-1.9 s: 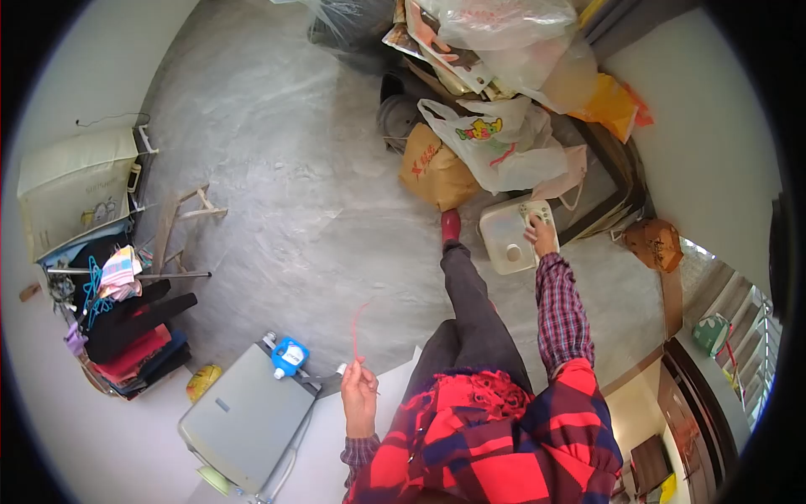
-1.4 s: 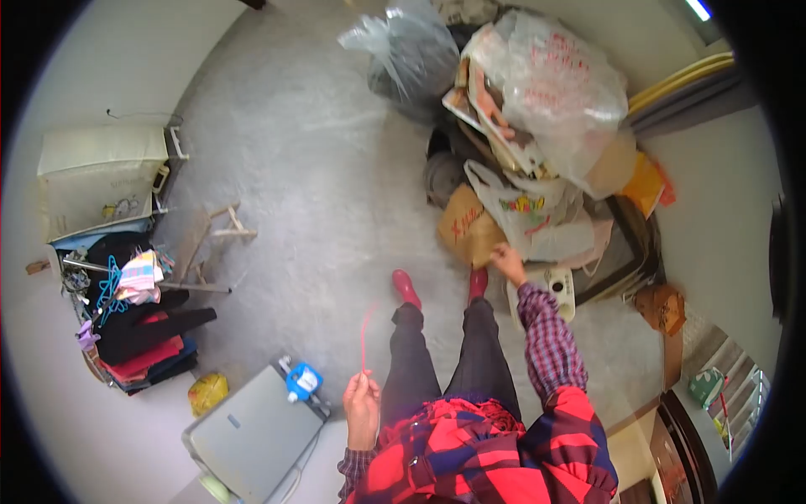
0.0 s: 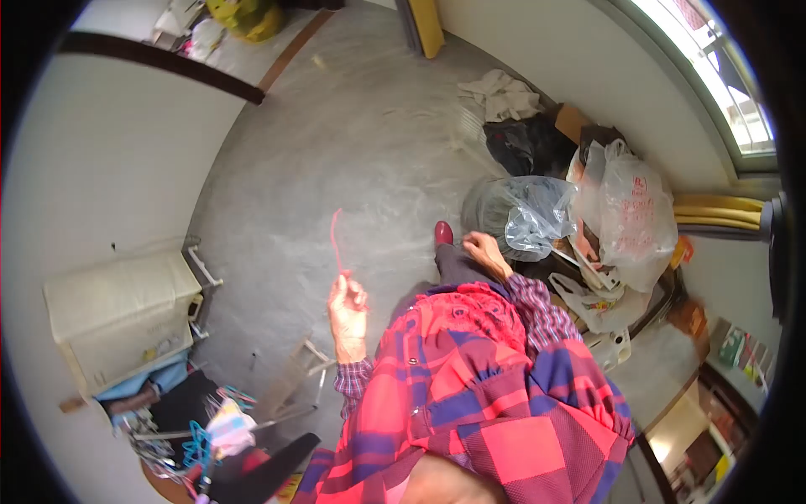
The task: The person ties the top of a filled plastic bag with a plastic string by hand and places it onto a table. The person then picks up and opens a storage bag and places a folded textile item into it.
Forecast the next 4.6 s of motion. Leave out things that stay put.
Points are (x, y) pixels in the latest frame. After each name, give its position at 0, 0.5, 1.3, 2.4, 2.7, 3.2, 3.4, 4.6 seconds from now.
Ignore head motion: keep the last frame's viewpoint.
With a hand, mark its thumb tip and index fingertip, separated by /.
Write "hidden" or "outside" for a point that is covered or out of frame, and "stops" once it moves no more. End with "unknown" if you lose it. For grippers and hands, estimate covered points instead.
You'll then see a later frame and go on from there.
red plastic string: (335, 246) (318, 161) (282, 35) (204, 25) (189, 22) (169, 47) (161, 59) hidden
left hand: (339, 279)/(347, 274) (314, 178)/(325, 178) (281, 40)/(288, 41) (204, 27)/(209, 26) (189, 23)/(193, 22) (168, 49)/(171, 49) (162, 56)/(165, 57) (140, 89)/(142, 88)
right hand: (466, 245)/(466, 240) (478, 216)/(477, 218) (452, 137)/(456, 139) (318, 14)/(320, 15) (327, 27)/(332, 26) (246, 22)/(248, 22) (211, 26)/(213, 27) (180, 60)/(184, 60)

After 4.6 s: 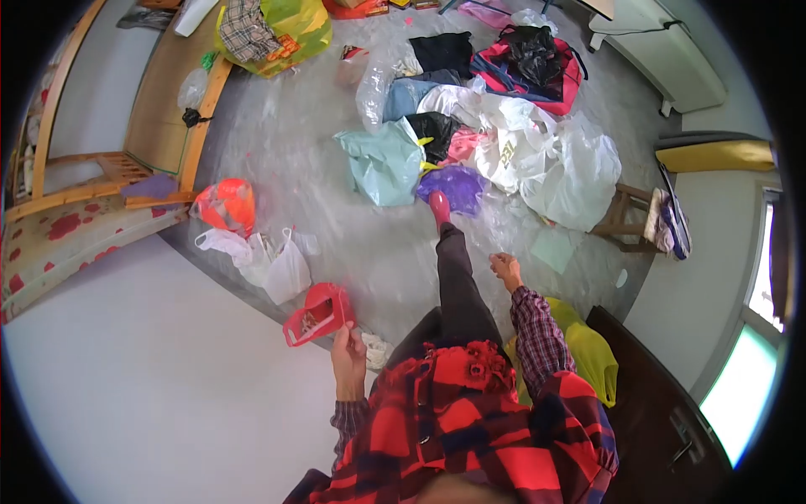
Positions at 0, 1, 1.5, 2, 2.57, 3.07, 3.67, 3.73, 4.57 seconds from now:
red plastic string: hidden (365, 234) hidden hidden (255, 125) hidden hidden hidden (293, 112)
white plastic bag: (451, 103) (451, 103) (446, 86) (387, 152) (428, 213) (436, 172) (424, 200) (423, 204) (454, 199)
left hand: (343, 328)/(350, 323) (362, 242)/(368, 248) (337, 210)/(342, 211) (315, 173)/(317, 173) (203, 166)/(214, 170) (379, 182)/(386, 176) (374, 220)/(380, 214) (366, 214)/(373, 206) (190, 126)/(201, 121)
right hand: (491, 257)/(491, 263) (442, 113)/(440, 115) (461, 95)/(463, 100) (312, 167)/(319, 164) (385, 162)/(388, 169) (474, 115)/(449, 111) (392, 161)/(416, 187) (389, 166)/(415, 188) (448, 178)/(467, 181)

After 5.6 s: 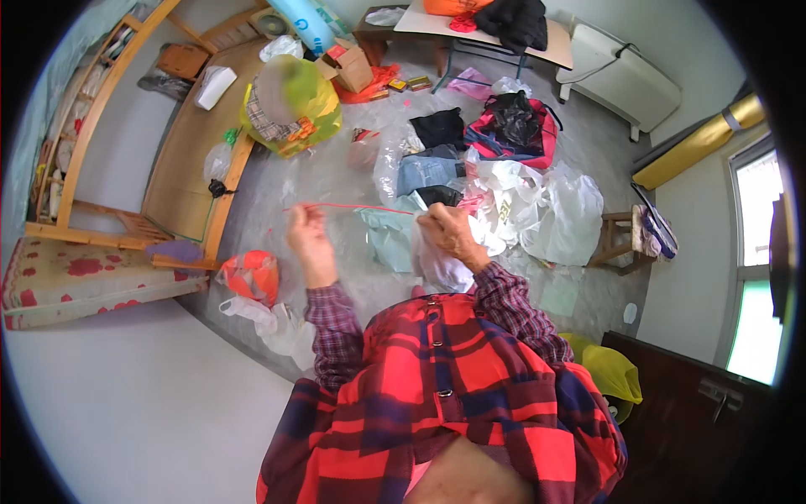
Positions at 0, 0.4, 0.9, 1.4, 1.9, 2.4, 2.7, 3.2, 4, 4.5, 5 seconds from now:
red plastic string: (353, 207) (285, 266) (357, 259) (371, 316) (352, 381) (337, 370) (362, 361) (461, 368) (612, 430) (599, 466) (567, 486)
white plastic bag: (443, 258) (447, 222) (466, 214) (466, 214) (466, 214) (466, 214) (466, 214) (466, 214) (466, 214) hidden hidden
left hand: (294, 209)/(303, 206) (247, 294)/(255, 287) (327, 266)/(336, 263) (368, 321)/(369, 322) (353, 388)/(372, 386) (327, 379)/(341, 388) (352, 367)/(363, 376) (443, 366)/(443, 373) (613, 423)/(601, 423) (609, 458)/(604, 451) (578, 478)/(574, 476)
right hand: (425, 219)/(433, 218) (446, 180)/(451, 177) (387, 256)/(383, 254) (373, 306)/(376, 305) (348, 369)/(361, 376) (348, 366)/(347, 368) (379, 363)/(373, 369) (484, 376)/(473, 382) (610, 442)/(606, 439) (589, 475)/(589, 469) (557, 495)/(564, 485)

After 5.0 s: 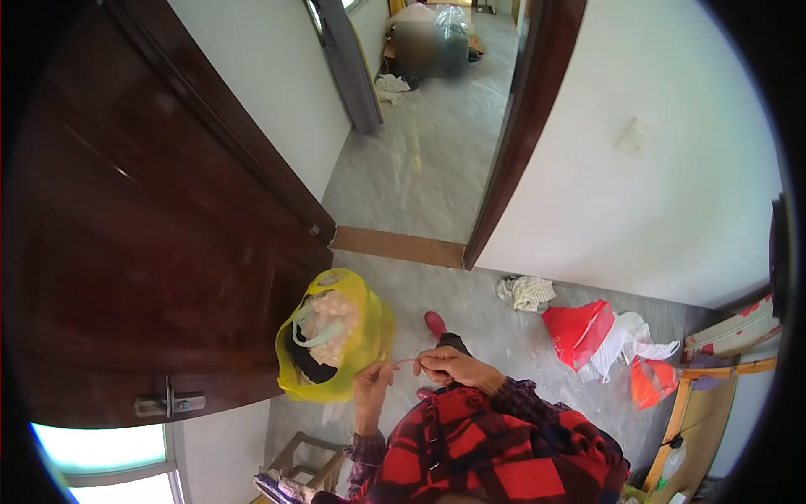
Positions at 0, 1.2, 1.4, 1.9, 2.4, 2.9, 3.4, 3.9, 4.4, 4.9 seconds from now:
red plastic string: (404, 360) (456, 90) (467, 89) (484, 31) (484, 14) (488, 25) (475, 21) (464, 19) (455, 17) (461, 36)
left hand: (388, 367)/(394, 367) (355, 103)/(356, 103) (384, 76)/(384, 74) (420, 47)/(418, 47) (449, 29)/(446, 31) (454, 16)/(444, 17) (451, 22)/(436, 22) (451, 34)/(441, 29) (447, 32)/(432, 27) (462, 32)/(450, 33)
right hand: (423, 359)/(418, 374) (460, 87)/(458, 87) (477, 80)/(467, 80) (477, 25)/(468, 25) (468, 8)/(477, 6) (473, 21)/(482, 15) (471, 30)/(473, 23) (456, 26)/(458, 23) (457, 24)/(453, 17) (465, 41)/(463, 38)

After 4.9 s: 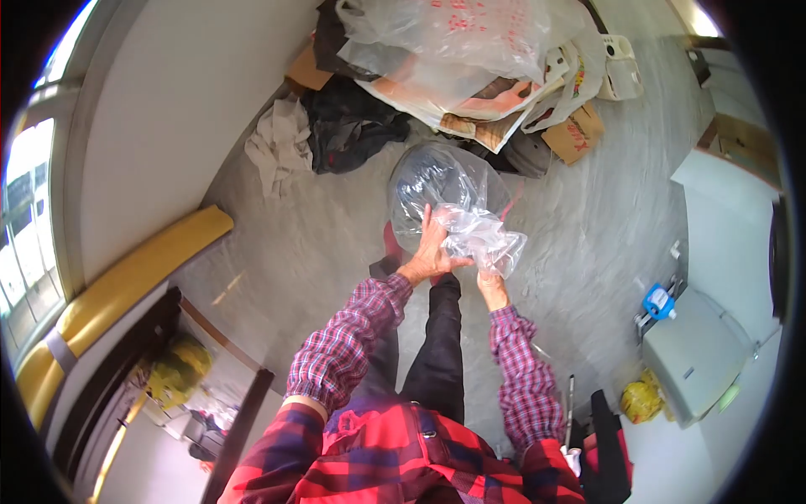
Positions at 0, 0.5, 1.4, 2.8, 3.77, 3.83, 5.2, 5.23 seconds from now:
red plastic string: (506, 210) (383, 258) (330, 334) (321, 337) (304, 292) (298, 290) (307, 322) (305, 323)
clear plastic bag of dark clothes: (447, 202) (400, 230) (353, 299) (346, 295) (346, 291) (347, 293) (341, 282) (342, 281)
left hand: (469, 266)/(459, 214) (410, 277)/(392, 251) (351, 346)/(351, 341) (337, 326)/(323, 306) (342, 324)/(336, 326) (341, 324)/(335, 326) (338, 318)/(328, 308) (341, 319)/(330, 309)
right hand: (470, 257)/(488, 232) (375, 301)/(387, 293) (359, 367)/(335, 354) (336, 355)/(324, 345) (289, 291)/(298, 297) (282, 288)/(293, 296) (333, 341)/(334, 346) (327, 340)/(328, 345)

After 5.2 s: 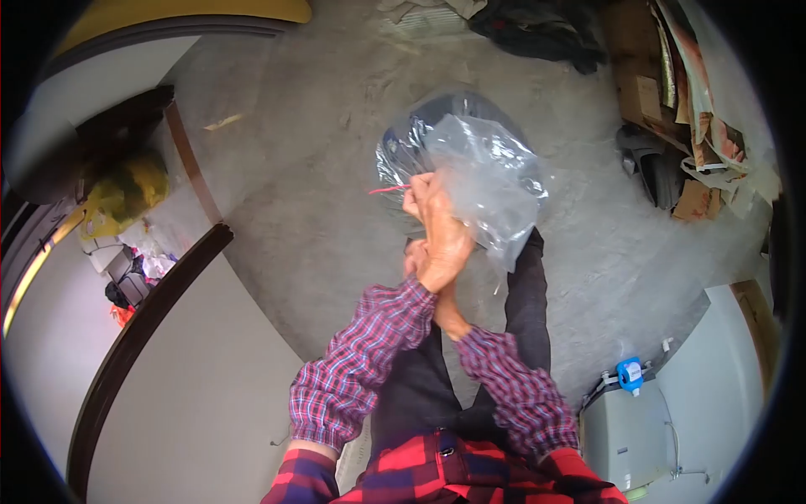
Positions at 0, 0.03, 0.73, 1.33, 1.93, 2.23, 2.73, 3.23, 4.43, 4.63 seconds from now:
red plastic string: (395, 189) (396, 190) (420, 188) (432, 195) (430, 200) hidden hidden hidden hidden hidden
clear plastic bag of dark clothes: (456, 161) (457, 161) (447, 164) (436, 175) (434, 182) (424, 169) (436, 145) (433, 149) (461, 147) (461, 146)
left hand: (473, 215)/(468, 188) (473, 218)/(468, 191) (483, 197)/(486, 195) (481, 213)/(482, 211) (449, 225)/(444, 208) (431, 204)/(421, 189) (412, 170)/(410, 159) (406, 201)/(402, 184) (462, 233)/(470, 211) (459, 231)/(466, 212)
right hand: (418, 245)/(411, 253) (408, 238)/(399, 246) (488, 168)/(486, 168) (399, 193)/(417, 191) (483, 174)/(468, 181) (466, 160)/(452, 177) (426, 217)/(420, 206) (441, 199)/(447, 182) (477, 203)/(481, 188) (473, 205)/(477, 200)

